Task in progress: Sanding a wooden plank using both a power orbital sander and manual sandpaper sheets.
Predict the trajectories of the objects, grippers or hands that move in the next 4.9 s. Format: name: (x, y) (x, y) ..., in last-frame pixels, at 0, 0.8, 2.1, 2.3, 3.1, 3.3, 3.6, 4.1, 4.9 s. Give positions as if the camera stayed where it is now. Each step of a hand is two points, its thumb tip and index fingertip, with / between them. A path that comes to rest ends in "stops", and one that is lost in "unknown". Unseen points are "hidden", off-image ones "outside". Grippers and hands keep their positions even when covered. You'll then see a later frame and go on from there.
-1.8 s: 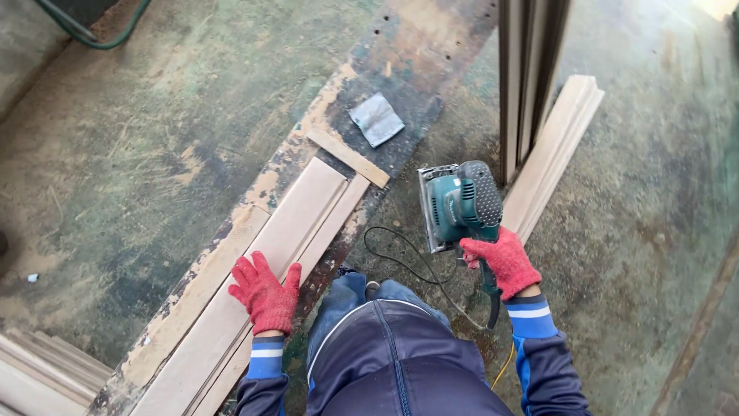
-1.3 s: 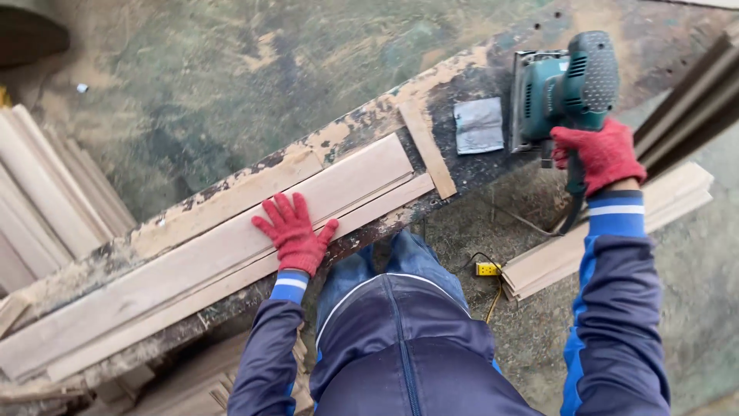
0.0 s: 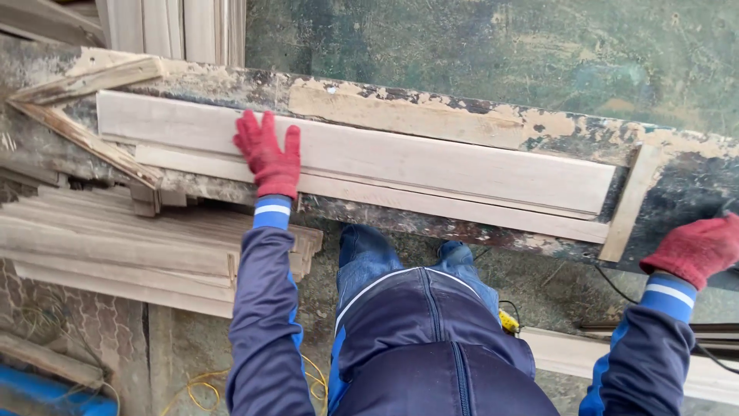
blue-grey sandpaper sheet: (617, 186) (438, 140) (556, 156) (424, 142) (646, 167) (571, 184) (570, 195) (614, 192) (480, 135)
left hand: (300, 129)/(273, 110) (277, 118)/(254, 87) (276, 110)/(261, 82) (275, 107)/(262, 79) (278, 110)/(265, 82) stops
right hand: (709, 212)/(716, 207) (393, 174)/(409, 141) (495, 165)/(541, 146) (388, 174)/(409, 136) (599, 157)/(636, 157) (529, 175)/(577, 175) (538, 175)/(581, 182) (568, 170)/(612, 182) (418, 161)/(456, 129)

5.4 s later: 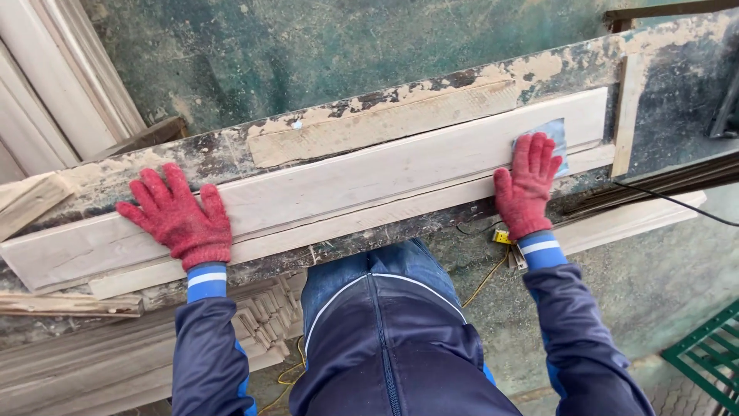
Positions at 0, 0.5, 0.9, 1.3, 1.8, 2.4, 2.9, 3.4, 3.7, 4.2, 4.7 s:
blue-grey sandpaper sheet: (542, 147) (352, 179) (441, 177) (173, 235) (242, 221) (91, 265) (11, 257) (51, 250) (176, 231) (74, 264) (16, 272)
left hand: (214, 184)/(173, 161) (200, 184)/(152, 165) (48, 247)/outside (25, 266)/outside (14, 275)/outside outside outside outside outside outside outside
right hand: (488, 174)/(510, 138) (341, 215)/(329, 191) (425, 185)/(434, 154) (177, 254)/(141, 233) (234, 241)/(225, 208) (91, 288)/(69, 263) (25, 287)/outside (51, 274)/(15, 248) (164, 246)/(158, 208) (80, 288)/(47, 271) (28, 295)/outside

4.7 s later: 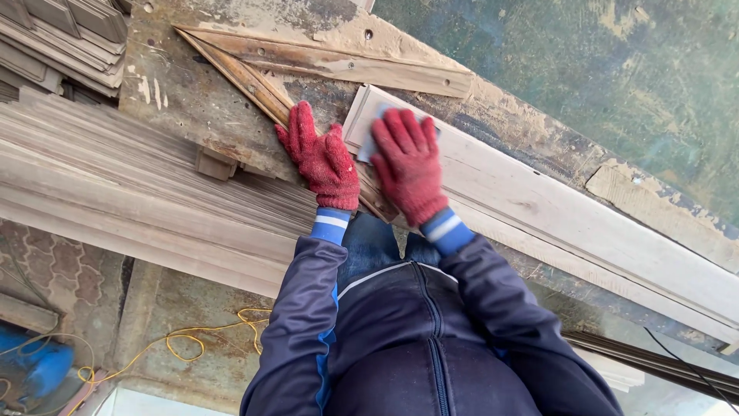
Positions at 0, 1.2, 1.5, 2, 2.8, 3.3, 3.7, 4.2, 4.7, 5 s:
blue-grey sandpaper sheet: (394, 134) (396, 131) (475, 163) (424, 138) (553, 199) (553, 205) (692, 269) (683, 274) (587, 221) (664, 259)
left hand: (333, 134)/(340, 123) (337, 119)/(327, 96) (341, 114)/(331, 91) (344, 112)/(338, 92) (521, 156)/(511, 122) (519, 159)/(513, 125) (504, 157)/(512, 127) (509, 159)/(516, 130) (521, 158)/(517, 125) (528, 158)/(537, 124)
right hand: (369, 156)/(373, 123) (374, 151)/(376, 122) (450, 176)/(458, 148) (406, 160)/(418, 122) (532, 213)/(552, 187) (539, 220)/(563, 192) (674, 268)/(700, 260) (656, 274)/(683, 261) (566, 237)/(587, 211) (633, 268)/(656, 248)

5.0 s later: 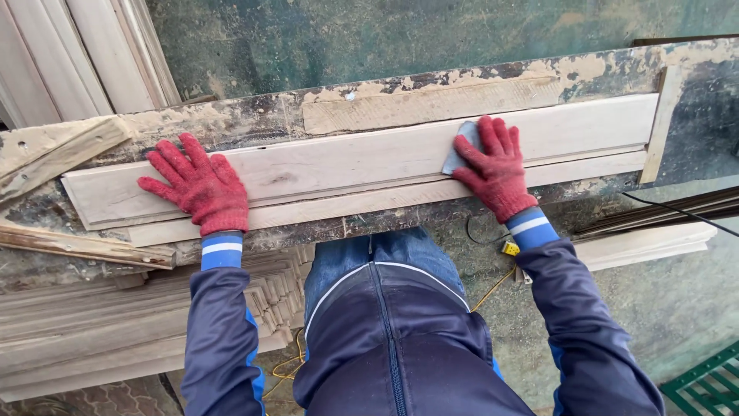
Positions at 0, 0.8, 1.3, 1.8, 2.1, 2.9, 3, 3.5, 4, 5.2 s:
blue-grey sandpaper sheet: (470, 147) (509, 140) (578, 124) (603, 117) (483, 139) (598, 115) (542, 134) (466, 189) (456, 180) (453, 178)
left hand: (227, 160)/(188, 134) (330, 117)/(302, 92) (328, 119)/(300, 91) (333, 118)/(305, 88) (330, 119)/(304, 90) (332, 118)/(296, 91) (332, 124)/(294, 99) (326, 143)/(290, 122) (316, 142)/(279, 120) (317, 140)/(279, 122)
right hand: (449, 175)/(453, 142) (495, 167)/(492, 133) (556, 152)/(559, 121) (580, 146)/(585, 114) (480, 163)/(476, 128) (572, 135)/(593, 101) (525, 155)/(540, 118) (466, 211)/(449, 184) (452, 203)/(433, 177) (447, 194)/(437, 172)

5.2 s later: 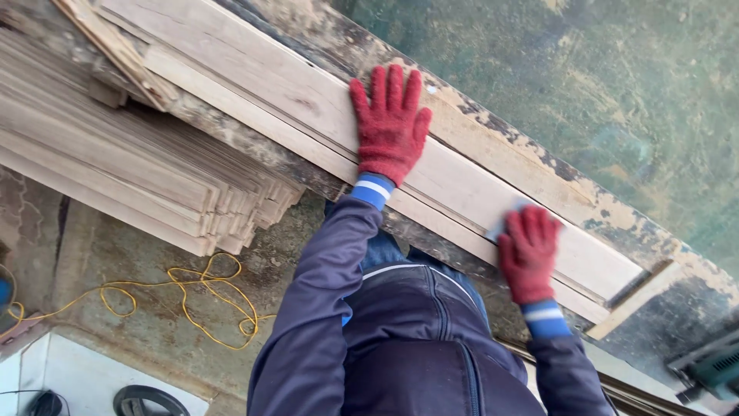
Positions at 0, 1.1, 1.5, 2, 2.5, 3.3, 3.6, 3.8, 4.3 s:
blue-grey sandpaper sheet: (515, 225) (277, 74) (391, 115) (444, 124) (473, 146) (140, 26) (87, 8) (119, 27) (243, 115)
long pale wooden plank: (358, 129) (431, 180) (436, 165) (427, 141) (445, 163) (402, 159) (390, 136) (381, 142) (374, 161)
left hand: (429, 109)/(414, 69) outside/(155, 8) outside/(141, 5) outside outside outside outside outside outside
right hand: (499, 234)/(506, 211) (264, 96)/(264, 51) (366, 128)/(389, 92) (432, 136)/(463, 110) (441, 152)/(485, 131) (137, 55)/outside (99, 49)/outside (116, 59)/outside (224, 129)/(228, 81)

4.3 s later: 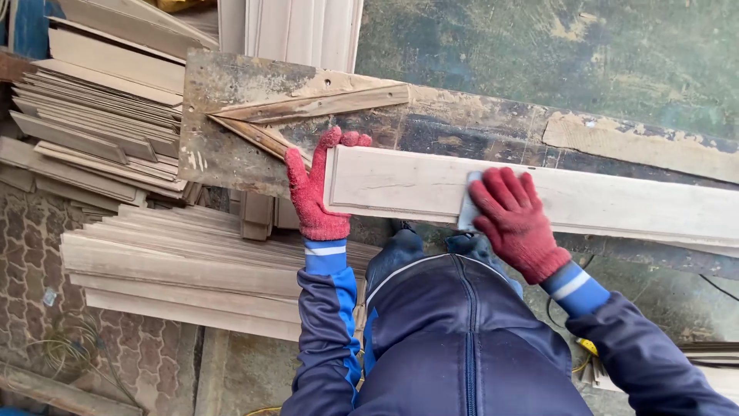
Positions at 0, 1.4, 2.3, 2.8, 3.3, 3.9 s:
blue-grey sandpaper sheet: (479, 202) (336, 211) (464, 207) (487, 209) (542, 221) (551, 216)
long pale wooden plank: (589, 205) (507, 204) (506, 208) (518, 202) (493, 205) (493, 205)
left hand: (286, 152)/(333, 131) (310, 190)/(287, 197) (299, 182)/(292, 190) (295, 182)/(275, 174) (471, 162)/(446, 136) (468, 162)/(445, 135)
right hand: (461, 217)/(459, 181) (340, 228)/(327, 195) (457, 229)/(456, 197) (479, 227)/(479, 194) (534, 238)/(534, 208) (544, 230)/(544, 202)

